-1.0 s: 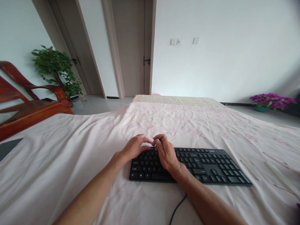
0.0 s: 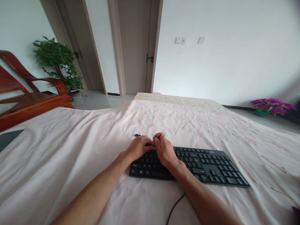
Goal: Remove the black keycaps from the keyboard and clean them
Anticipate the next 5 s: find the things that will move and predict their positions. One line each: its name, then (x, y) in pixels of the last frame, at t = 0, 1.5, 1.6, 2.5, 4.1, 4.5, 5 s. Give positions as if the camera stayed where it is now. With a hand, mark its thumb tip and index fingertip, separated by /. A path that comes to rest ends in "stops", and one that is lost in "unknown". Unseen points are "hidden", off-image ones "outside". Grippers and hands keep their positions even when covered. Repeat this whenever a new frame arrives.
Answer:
wire keycap puller: (156, 144) hidden hidden hidden (168, 133) (161, 144) (164, 137)
left hand: (155, 148)/(154, 148) (149, 141)/(150, 131) (149, 140)/(148, 130) (128, 129)/(130, 131) (158, 149)/(159, 146) (155, 145)/(158, 144) (153, 144)/(157, 144)
right hand: (156, 138)/(154, 140) (157, 135)/(153, 136) (152, 137)/(150, 137) (149, 138)/(147, 136) (156, 137)/(157, 140) (158, 134)/(159, 137) (157, 140)/(157, 142)

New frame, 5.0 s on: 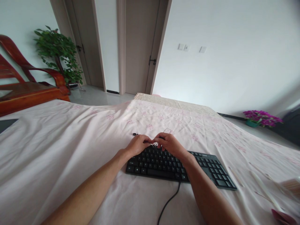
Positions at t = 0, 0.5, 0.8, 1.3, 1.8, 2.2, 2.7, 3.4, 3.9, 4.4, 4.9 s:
wire keycap puller: (162, 137) (156, 137) (159, 136) (156, 135) (156, 135) (157, 135) (161, 139) hidden hidden hidden hidden
left hand: (151, 144)/(154, 143) (151, 143)/(150, 147) (150, 144)/(150, 147) (151, 144)/(150, 147) (151, 147)/(150, 148) (154, 147)/(151, 147) (153, 144)/(153, 145) (151, 140)/(151, 133) (146, 130)/(148, 130) (128, 125)/(131, 127) (129, 125)/(132, 127)
right hand: (155, 140)/(155, 142) (150, 143)/(149, 146) (151, 143)/(150, 146) (151, 140)/(150, 144) (150, 141)/(149, 145) (151, 141)/(150, 144) (154, 138)/(152, 141) (153, 139)/(153, 139) (154, 138)/(153, 138) (150, 138)/(149, 137) (149, 137)/(149, 137)

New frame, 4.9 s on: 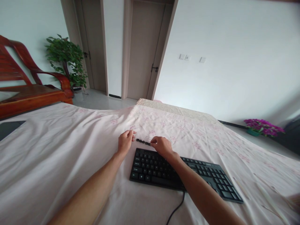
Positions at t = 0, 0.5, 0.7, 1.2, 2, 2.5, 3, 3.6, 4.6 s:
wire keycap puller: hidden (173, 139) (173, 142) (172, 143) (175, 145) (171, 143) (177, 148) (166, 144) hidden
black keycap: hidden hidden hidden hidden hidden hidden hidden (161, 146) (155, 145)
left hand: (133, 130)/(136, 133) (152, 139)/(153, 142) (157, 146)/(159, 147) (159, 149)/(161, 151) (160, 152)/(162, 152) (161, 155)/(162, 155) (166, 153)/(164, 155) (162, 147)/(161, 142) (136, 130)/(138, 131)
right hand: (153, 144)/(152, 143) (169, 136)/(163, 141) (170, 139)/(163, 144) (167, 144)/(162, 150) (170, 145)/(165, 151) (166, 145)/(163, 151) (171, 147)/(166, 152) (166, 144)/(163, 143) (157, 145)/(157, 144)

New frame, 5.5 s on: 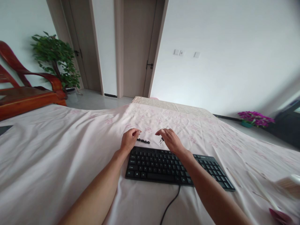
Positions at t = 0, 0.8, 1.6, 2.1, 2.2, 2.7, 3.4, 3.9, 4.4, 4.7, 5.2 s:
wire keycap puller: (162, 139) (171, 142) (167, 142) (167, 146) (168, 147) (169, 146) hidden hidden hidden hidden hidden
left hand: (140, 132)/(142, 132) (158, 148)/(163, 147) (161, 151)/(161, 152) (164, 150)/(161, 152) (165, 149)/(162, 152) (161, 148)/(164, 146) (127, 127)/(127, 127) (126, 128)/(126, 129) stops
right hand: (161, 131)/(157, 137) (165, 143)/(163, 144) (161, 147)/(159, 148) (163, 146)/(161, 149) (165, 145)/(163, 149) (173, 141)/(167, 144) (164, 145)/(163, 144) (166, 141)/(165, 141) (165, 144)/(164, 143) (163, 142)/(163, 142) (167, 146)/(166, 144)

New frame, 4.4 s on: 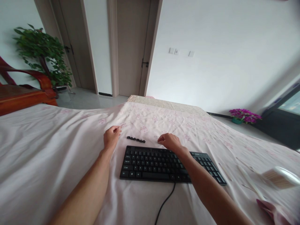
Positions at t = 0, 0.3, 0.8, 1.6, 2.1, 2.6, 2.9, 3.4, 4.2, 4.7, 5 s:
wire keycap puller: hidden hidden hidden hidden (145, 137) (163, 139) (175, 144) (168, 146) (169, 142) (172, 147) (165, 144)
black keycap: (158, 142) (157, 141) (159, 142) (150, 142) stops
left hand: (120, 128)/(121, 129) (120, 128)/(121, 129) (121, 128)/(122, 129) (121, 128)/(122, 129) (121, 128)/(121, 129) (123, 127)/(124, 128) (148, 133)/(149, 133) (159, 145)/(162, 146) (161, 151)/(160, 151) (163, 148)/(164, 148) (160, 145)/(160, 137)
right hand: (161, 142)/(159, 141) (159, 141)/(158, 140) (162, 145)/(162, 142) (153, 142)/(152, 142) (150, 142)/(149, 141) (162, 131)/(156, 137) (169, 136)/(166, 136) (168, 141)/(164, 144) (164, 145)/(162, 149) (169, 144)/(163, 146) (168, 141)/(161, 138)

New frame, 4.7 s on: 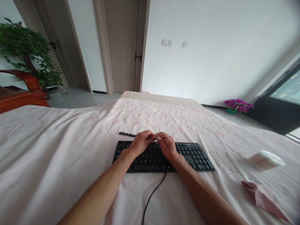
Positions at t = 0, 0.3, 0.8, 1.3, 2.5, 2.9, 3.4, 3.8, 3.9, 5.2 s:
wire keycap puller: (161, 138) (155, 137) (147, 134) (141, 133) (160, 137) (162, 133) (165, 133) (170, 133) (170, 134) hidden
black keycap: hidden (151, 136) (148, 131) (142, 137) hidden hidden hidden (142, 137) stops
black keycap: hidden hidden hidden hidden hidden hidden hidden (162, 141) (161, 141) (147, 137)
left hand: (154, 140)/(155, 140) (151, 138)/(151, 130) (146, 133)/(146, 126) (124, 125)/(125, 121) (150, 139)/(154, 137) (153, 142)/(154, 144) (156, 143)/(155, 145) (160, 142)/(158, 145) (160, 141)/(158, 145) (125, 126)/(126, 123)
right hand: (158, 136)/(153, 139) (157, 133)/(151, 130) (150, 131)/(150, 132) (145, 136)/(144, 136) (159, 130)/(154, 134) (154, 137)/(150, 139) (158, 136)/(154, 142) (162, 134)/(157, 141) (162, 134)/(157, 140) (149, 136)/(148, 136)

